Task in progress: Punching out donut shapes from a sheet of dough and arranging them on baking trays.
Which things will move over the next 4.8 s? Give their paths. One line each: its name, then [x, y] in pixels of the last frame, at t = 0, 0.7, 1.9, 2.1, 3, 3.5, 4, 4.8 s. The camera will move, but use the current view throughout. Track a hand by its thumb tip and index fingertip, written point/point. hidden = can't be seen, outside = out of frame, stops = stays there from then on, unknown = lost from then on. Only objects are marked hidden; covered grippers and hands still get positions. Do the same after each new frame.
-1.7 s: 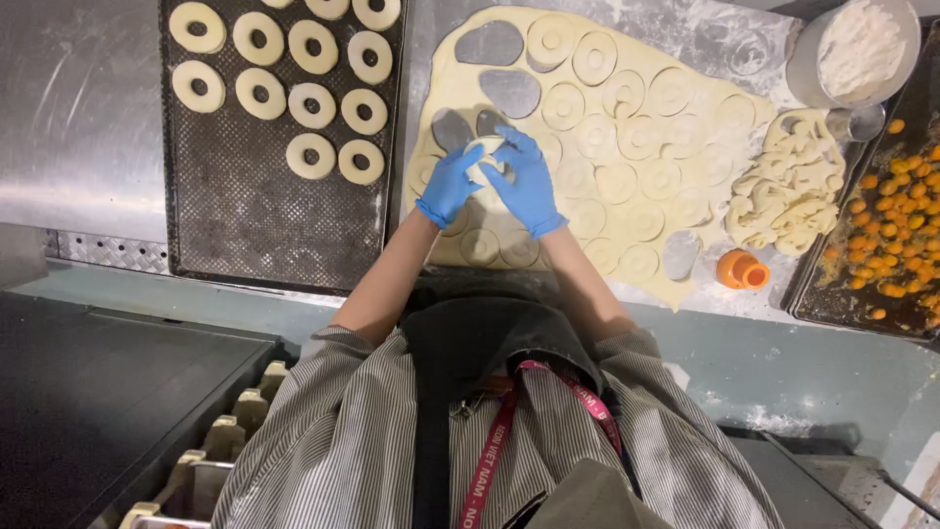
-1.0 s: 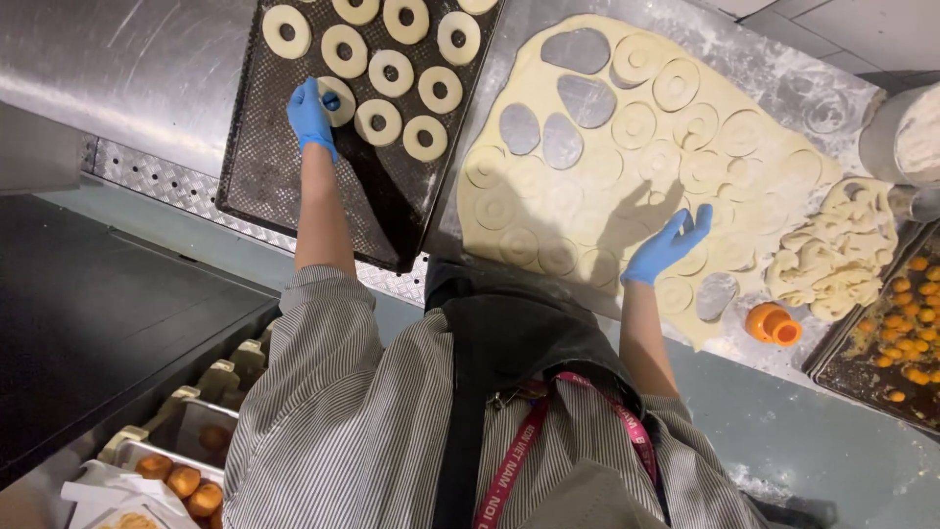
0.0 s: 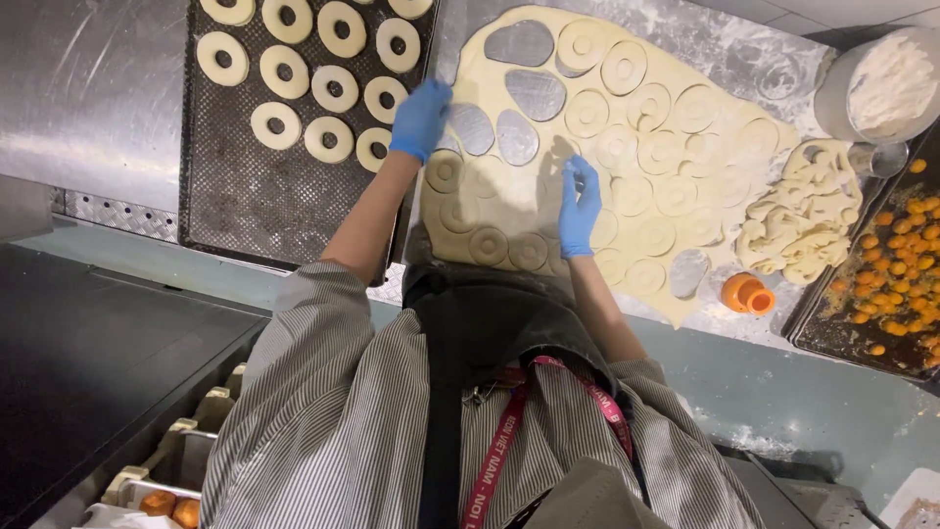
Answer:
raw dough ring: [445, 143] [445, 133] [234, 94] [232, 84] stops
raw dough ring: [482, 178] [482, 178] [482, 178] [482, 178] [482, 178] [497, 156] [499, 158] [545, 142]
left hand: [448, 107]/[448, 96] [461, 169]/[458, 145] [206, 67]/[211, 67] [244, 67]/[228, 62] [487, 133]/[483, 129] [463, 146]/[456, 139] [460, 132]/[463, 120] [527, 136]/[534, 132]
right hand: [568, 171]/[574, 158] [532, 170]/[527, 165] [613, 165]/[620, 150] [610, 162]/[615, 150] [566, 156]/[564, 147] [515, 133]/[516, 122] [489, 165]/[492, 152] [550, 137]/[549, 126]

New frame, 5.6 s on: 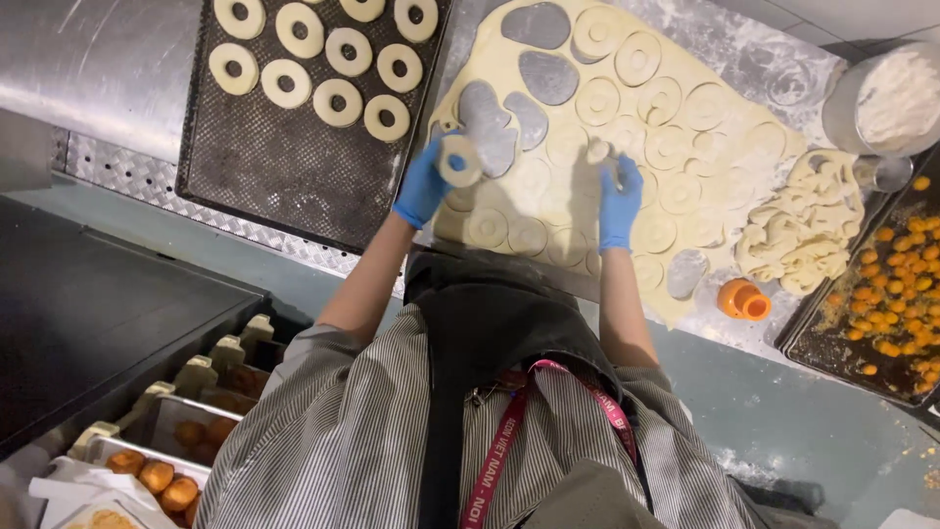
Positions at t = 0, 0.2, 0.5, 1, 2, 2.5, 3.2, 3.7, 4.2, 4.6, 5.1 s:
raw dough ring: [458, 162] [368, 161] [366, 159] [378, 167] stops
raw dough ring: [461, 194] [461, 194] [461, 194] [461, 194] [463, 194] [519, 152] [513, 164] [322, 140] [335, 155] stops
raw dough ring: [529, 179] [529, 179] [529, 179] [529, 179] [529, 179] [529, 179] [529, 179] [529, 179] [529, 179] [529, 179] [555, 199]
left hand: [435, 142]/[456, 136] [350, 145]/[358, 137] [360, 138]/[351, 126] [425, 166]/[425, 166] [464, 205]/[452, 195] [511, 152]/[522, 139] [525, 179]/[521, 148] [299, 115]/[313, 126] [473, 139]/[474, 126] [514, 158]/[506, 152] [550, 198]/[548, 185]
right hand: [603, 168]/[622, 155] [604, 179]/[614, 168] [599, 166]/[604, 154] [480, 174]/[472, 167] [472, 204]/[467, 182] [533, 157]/[544, 140] [513, 173]/[519, 160] [619, 170]/[641, 152] [603, 174]/[615, 157] [622, 194]/[626, 183] [616, 201]/[617, 189]

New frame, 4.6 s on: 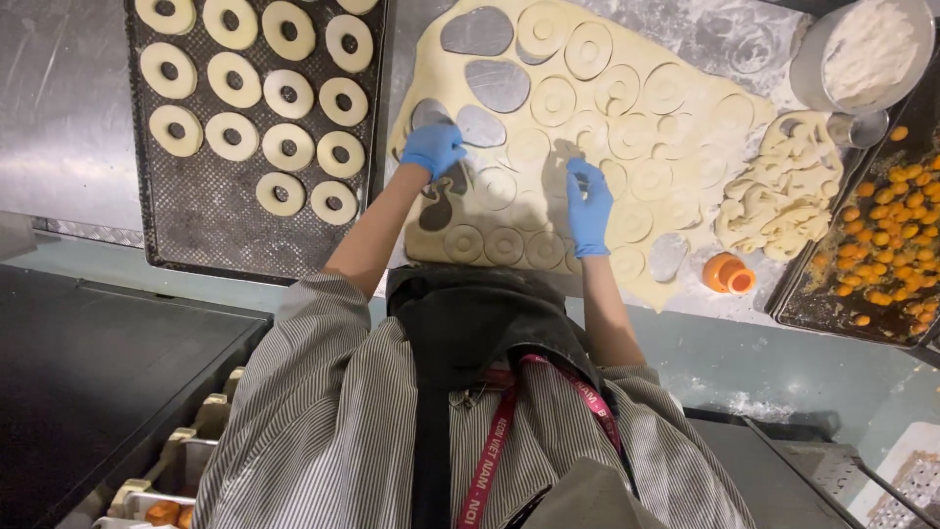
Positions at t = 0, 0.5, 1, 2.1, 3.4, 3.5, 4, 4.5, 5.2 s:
raw dough ring: [495, 187] [511, 187] [491, 162] [219, 155] [245, 172] stops
raw dough ring: [463, 242] [463, 242] [463, 242] [463, 242] [463, 242] [468, 232] [463, 206] [452, 177] [183, 163]
left hand: [464, 152]/[456, 147] [507, 187]/[502, 175] [486, 166]/[496, 155] [190, 142]/[181, 150] [470, 222]/[460, 212] [470, 223]/[461, 211] [461, 214]/[466, 192] [426, 166]/[446, 159] [155, 144]/[160, 144]
right hand: [571, 175]/[573, 163] [566, 183]/[565, 170] [516, 160]/[522, 155] [591, 152]/[593, 152] [470, 230]/[465, 214] [469, 232]/[471, 219] [470, 202]/[480, 191] [490, 170]/[499, 161] [479, 185]/[476, 155]

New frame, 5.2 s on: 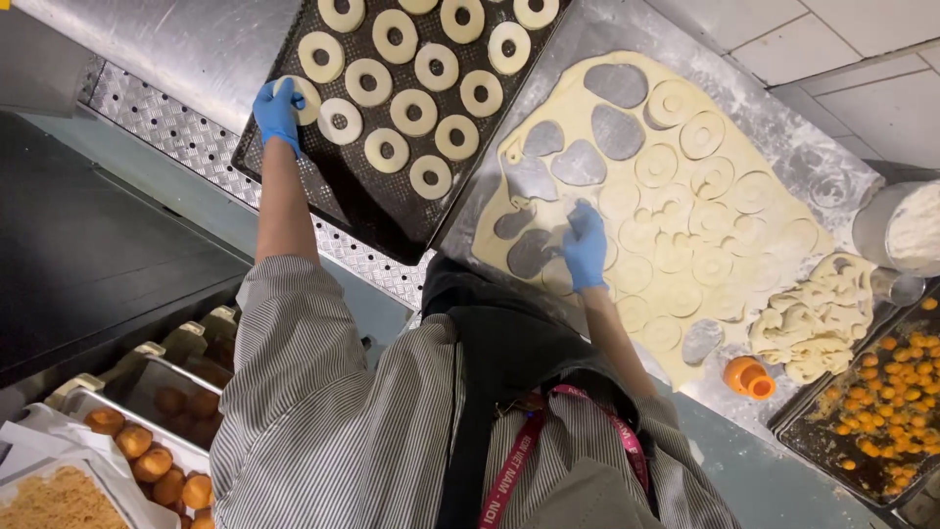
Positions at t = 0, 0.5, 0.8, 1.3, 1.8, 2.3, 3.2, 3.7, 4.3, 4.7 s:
raw dough ring: [298, 100] [340, 112] stops
raw dough ring: [671, 103] [671, 103] [671, 103] [721, 113] [721, 126] [702, 142] [683, 183] [628, 235] [656, 196] [663, 198]
left hand: [285, 72]/[286, 74] [495, 68]/[496, 53] [710, 90]/[719, 76] [727, 98]/[736, 85] [732, 84]/[749, 74] [717, 128]/[719, 121] [689, 168]/[700, 164] [638, 225]/[651, 221] [650, 186]/[659, 187] [640, 184]/[655, 187]
right hand: [569, 230]/[577, 204] [675, 181]/[690, 164] [746, 125]/[763, 106] [745, 119]/[757, 104] [739, 143]/[729, 136] [749, 109]/[736, 124] [775, 106]/[764, 114] [832, 95]/[824, 109] [668, 194]/[681, 181] [649, 216]/[666, 207]

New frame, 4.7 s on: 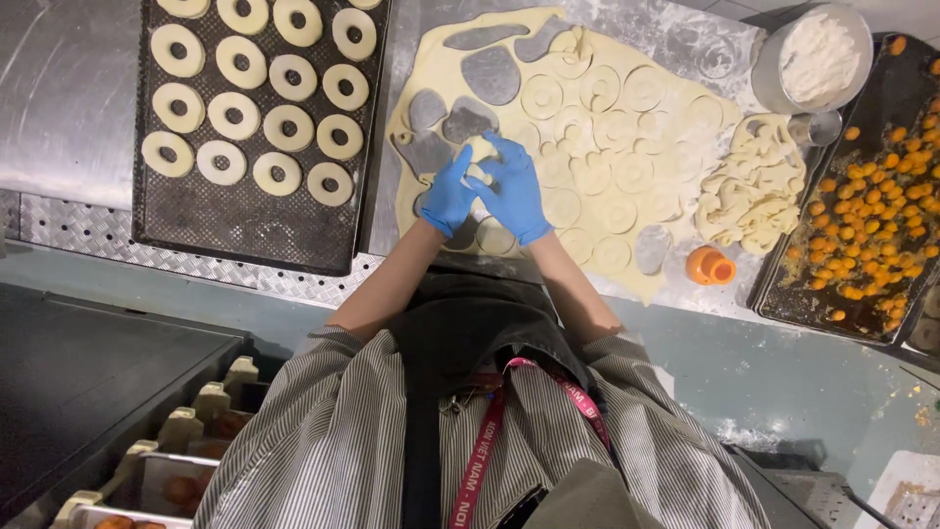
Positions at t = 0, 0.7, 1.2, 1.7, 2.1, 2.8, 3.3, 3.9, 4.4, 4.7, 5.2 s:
raw dough ring: [480, 159] [302, 226] [289, 227] [297, 250] stops
raw dough ring: [570, 54] [570, 54] [570, 54] [570, 54] [555, 62] [557, 60] [564, 77] [456, 135] [231, 209] [231, 221] [235, 244]
left hand: [469, 149]/[490, 145] [294, 213]/[297, 208] [292, 231]/[285, 208] [408, 143]/[411, 134] [534, 76]/[526, 69] [555, 67]/[544, 63] [567, 92]/[558, 73] [446, 133]/[463, 122] [214, 196]/[221, 189] [226, 205]/[228, 203] [414, 130]/[414, 118]
right hand: [468, 182]/[482, 168] [510, 179]/[519, 164] [484, 167]/[487, 146] [568, 95]/[574, 80] [578, 58]/[576, 27] [586, 51]/[584, 46] [583, 84]/[593, 63] [449, 151]/[454, 134] [539, 143]/[544, 135] [552, 153]/[558, 143] [524, 120]/[517, 104]

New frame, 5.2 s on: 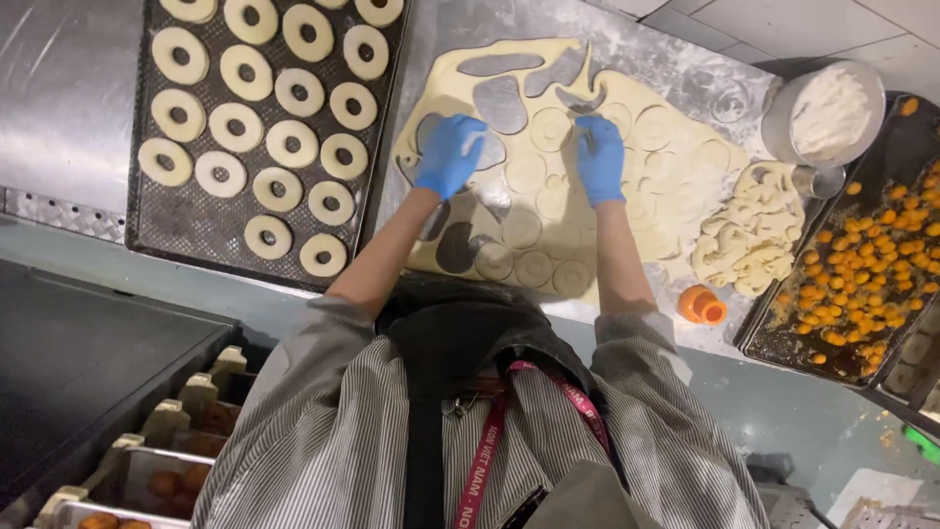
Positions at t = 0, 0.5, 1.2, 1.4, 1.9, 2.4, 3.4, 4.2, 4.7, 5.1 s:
raw dough ring: [551, 129] [551, 129] [565, 167] [535, 172] [426, 182] [246, 216] [224, 220] stops
raw dough ring: [524, 172] [524, 172] [524, 172] [524, 172] [524, 172] [524, 172] [524, 172] [539, 166] [572, 162] [461, 171]
left hand: [481, 138]/[482, 127] [551, 98]/[544, 88] [525, 157]/[537, 155] [527, 171]/[537, 165] [424, 185]/[424, 168] [251, 206]/[246, 195] [234, 169]/[216, 169] [261, 136]/[256, 128] [397, 143]/[399, 136] [473, 165]/[471, 142]
right hand: [583, 137]/[579, 121] [605, 123]/[608, 120] [569, 167]/[572, 155] [549, 179]/[559, 159] [596, 165]/[606, 164] [613, 178]/[620, 167] [611, 159]/[616, 150] [536, 160]/[545, 149] [566, 165]/[566, 143] [484, 158]/[486, 130]

